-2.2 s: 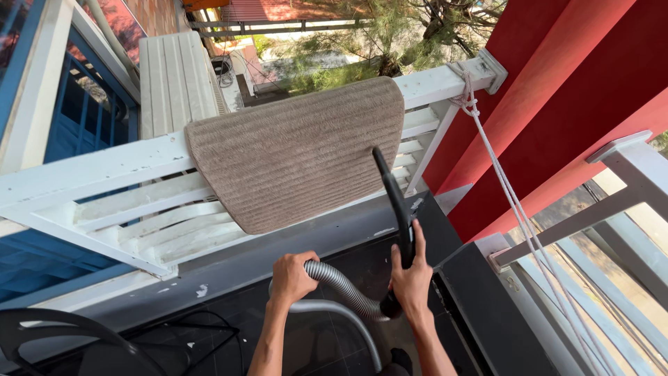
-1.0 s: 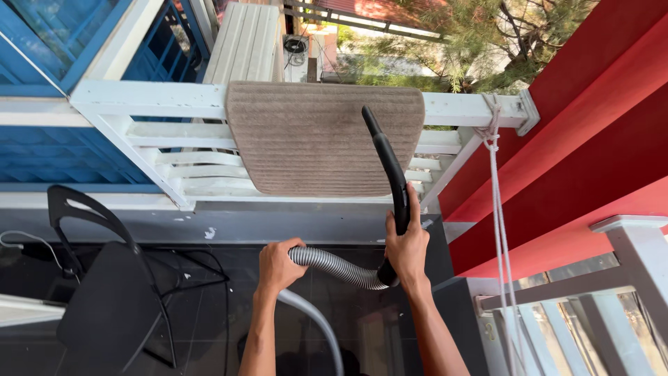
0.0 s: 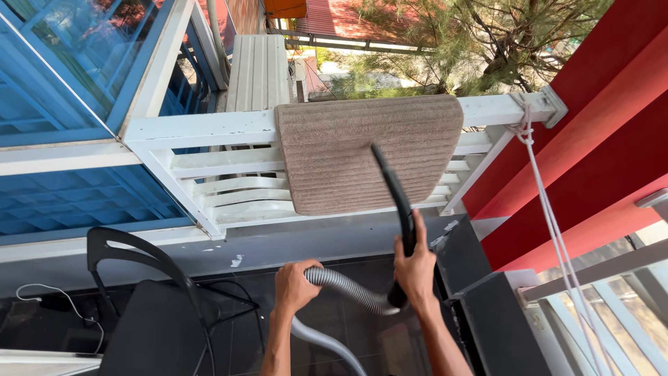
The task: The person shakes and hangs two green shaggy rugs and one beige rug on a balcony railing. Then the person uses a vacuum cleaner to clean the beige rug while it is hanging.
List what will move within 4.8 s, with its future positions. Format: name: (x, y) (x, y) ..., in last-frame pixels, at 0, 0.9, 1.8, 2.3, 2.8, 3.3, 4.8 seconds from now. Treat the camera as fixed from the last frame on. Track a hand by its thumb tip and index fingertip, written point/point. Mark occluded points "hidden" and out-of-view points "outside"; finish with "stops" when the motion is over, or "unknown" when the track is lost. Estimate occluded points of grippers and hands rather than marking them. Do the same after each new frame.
black vacuum wand with gray ribbed hose: (407, 229) (392, 248) (368, 231) (349, 223) (351, 218) (357, 218) (428, 216)
left hand: (322, 280)/(321, 268) (315, 300)/(316, 288) (295, 294)/(293, 282) (292, 292)/(288, 279) (289, 287)/(286, 275) (291, 287)/(289, 274) (342, 266)/(342, 258)
right hand: (395, 239)/(418, 208) (384, 261)/(404, 228) (361, 240)/(378, 206) (345, 237)/(358, 202) (344, 231)/(357, 196) (350, 230)/(364, 196) (417, 226)/(439, 199)

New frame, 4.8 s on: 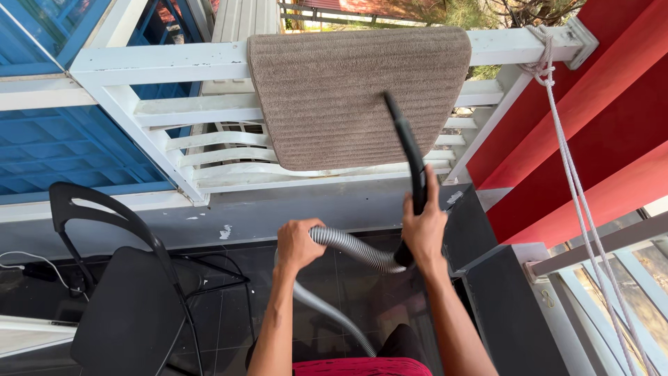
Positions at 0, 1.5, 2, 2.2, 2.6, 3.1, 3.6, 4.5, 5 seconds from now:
black vacuum wand with gray ribbed hose: (420, 186) (409, 203) (406, 210) (426, 189) (396, 205) (372, 203) (371, 219) (449, 199) (475, 194)
left hand: (325, 238)/(326, 230) (317, 253)/(319, 243) (314, 261)/(315, 250) (313, 258)/(309, 247) (306, 265)/(303, 253) (296, 262)/(293, 249) (292, 273)/(295, 256) (338, 252)/(332, 242) (351, 251)/(344, 240)
right hand: (407, 197)/(432, 166) (397, 214)/(422, 183) (395, 223)/(420, 191) (410, 203)/(438, 172) (386, 215)/(411, 181) (362, 215)/(384, 178) (364, 233)/(386, 200) (432, 208)/(463, 184) (459, 199)/(489, 177)

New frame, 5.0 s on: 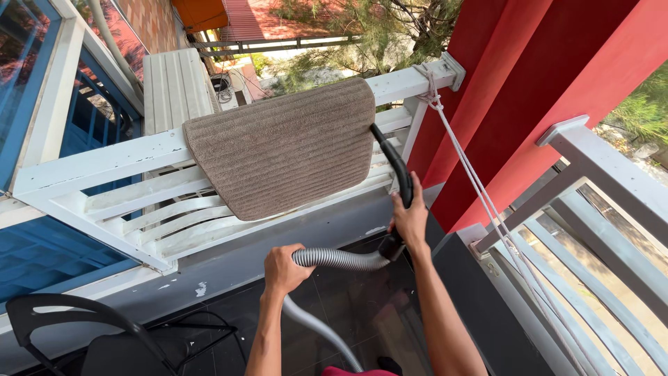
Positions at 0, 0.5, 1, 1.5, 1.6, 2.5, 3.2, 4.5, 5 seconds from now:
black vacuum wand with gray ribbed hose: (406, 188) (407, 192) (393, 194) (304, 213) (297, 210) (253, 230) (339, 208) (387, 188) (390, 181)
left hand: (315, 262)/(307, 254) (310, 266)/(302, 258) (292, 282)/(282, 274) (225, 291)/(218, 283) (217, 294)/(209, 286) (181, 296)/(176, 288) (254, 280)/(249, 273) (340, 273)/(337, 266) (337, 271)/(332, 263)
right hand: (394, 195)/(415, 172) (396, 201)/(416, 180) (379, 204)/(401, 182) (287, 226)/(307, 195) (278, 223)/(298, 192) (233, 237)/(255, 205) (325, 222)/(348, 189) (385, 198)/(391, 166) (387, 191)/(396, 162)

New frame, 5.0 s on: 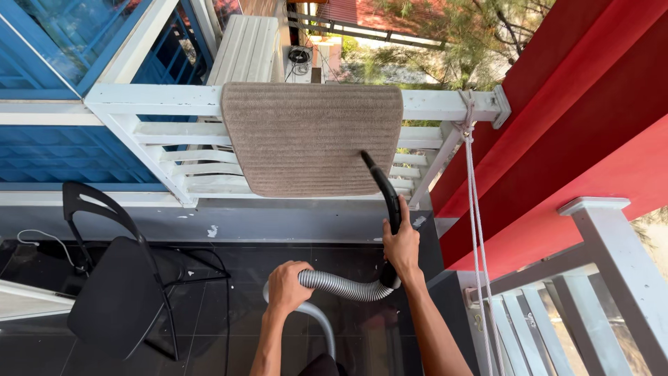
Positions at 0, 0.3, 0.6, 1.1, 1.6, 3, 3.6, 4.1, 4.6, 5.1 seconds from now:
black vacuum wand with gray ribbed hose: (394, 211) (403, 201) (387, 213) (381, 226) (352, 219) (395, 224) (411, 231) (393, 221) (370, 221) (337, 221)
left hand: (313, 282)/(311, 273) (311, 282)/(308, 271) (309, 281)/(308, 272) (294, 274)/(297, 267) (252, 263)/(256, 258) (283, 274)/(284, 264) (289, 279)/(290, 269) (275, 262)/(275, 252) (251, 264)/(246, 253) (238, 280)/(235, 266)
right hand: (387, 220)/(406, 193) (394, 211)/(416, 184) (380, 223)/(402, 196) (371, 233)/(394, 207) (337, 229)/(364, 205) (368, 240)/(409, 214) (385, 246)/(426, 224) (364, 236)/(407, 209) (349, 234)/(385, 219) (315, 234)/(351, 209)

